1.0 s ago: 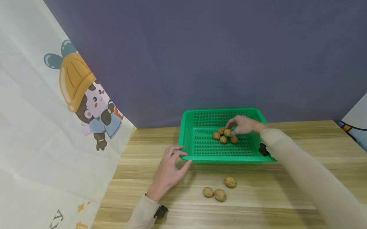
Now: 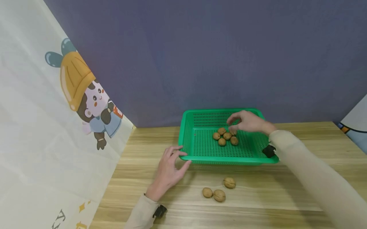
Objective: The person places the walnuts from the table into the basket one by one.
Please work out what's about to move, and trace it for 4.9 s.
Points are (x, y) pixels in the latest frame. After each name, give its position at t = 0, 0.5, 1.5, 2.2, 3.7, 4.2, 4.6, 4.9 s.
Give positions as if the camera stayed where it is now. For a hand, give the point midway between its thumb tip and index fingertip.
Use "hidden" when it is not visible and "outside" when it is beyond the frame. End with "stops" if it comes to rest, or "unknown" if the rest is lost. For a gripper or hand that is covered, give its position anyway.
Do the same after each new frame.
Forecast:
brown walnut: (229, 183) (229, 183) (229, 183) (230, 185) (243, 171) (229, 126) (225, 118) (227, 121)
right hand: (230, 127) (237, 136) (234, 181) (232, 187) (244, 174) (231, 127) (225, 118) (229, 121)

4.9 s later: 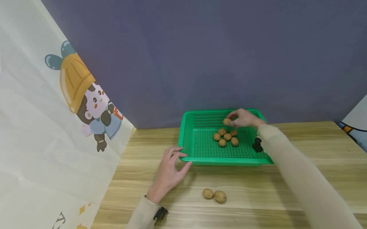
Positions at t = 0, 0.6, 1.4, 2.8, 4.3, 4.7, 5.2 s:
brown walnut: (227, 122) (227, 127) (229, 130) stops
brown walnut: (220, 197) (220, 197) (220, 197) (220, 197) (219, 197) (220, 196) (226, 177)
right hand: (229, 121) (229, 126) (230, 120) (223, 190) (220, 200) (221, 200) (229, 181)

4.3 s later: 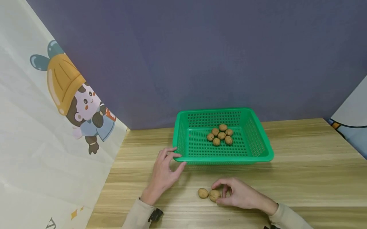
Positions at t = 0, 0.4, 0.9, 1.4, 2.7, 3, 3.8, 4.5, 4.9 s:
brown walnut: (215, 195) (215, 195) (221, 175) (217, 134) (208, 132) (207, 134) stops
right hand: (216, 199) (217, 199) (224, 179) (220, 135) (208, 130) (208, 133) (219, 133) (207, 190) (202, 200)

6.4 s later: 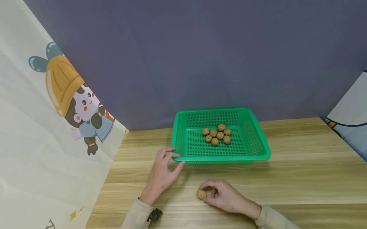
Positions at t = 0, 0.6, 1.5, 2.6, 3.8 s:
brown walnut: (202, 195) (209, 167) (210, 119) (215, 129) (215, 129)
right hand: (202, 198) (211, 170) (212, 119) (217, 123) (238, 155)

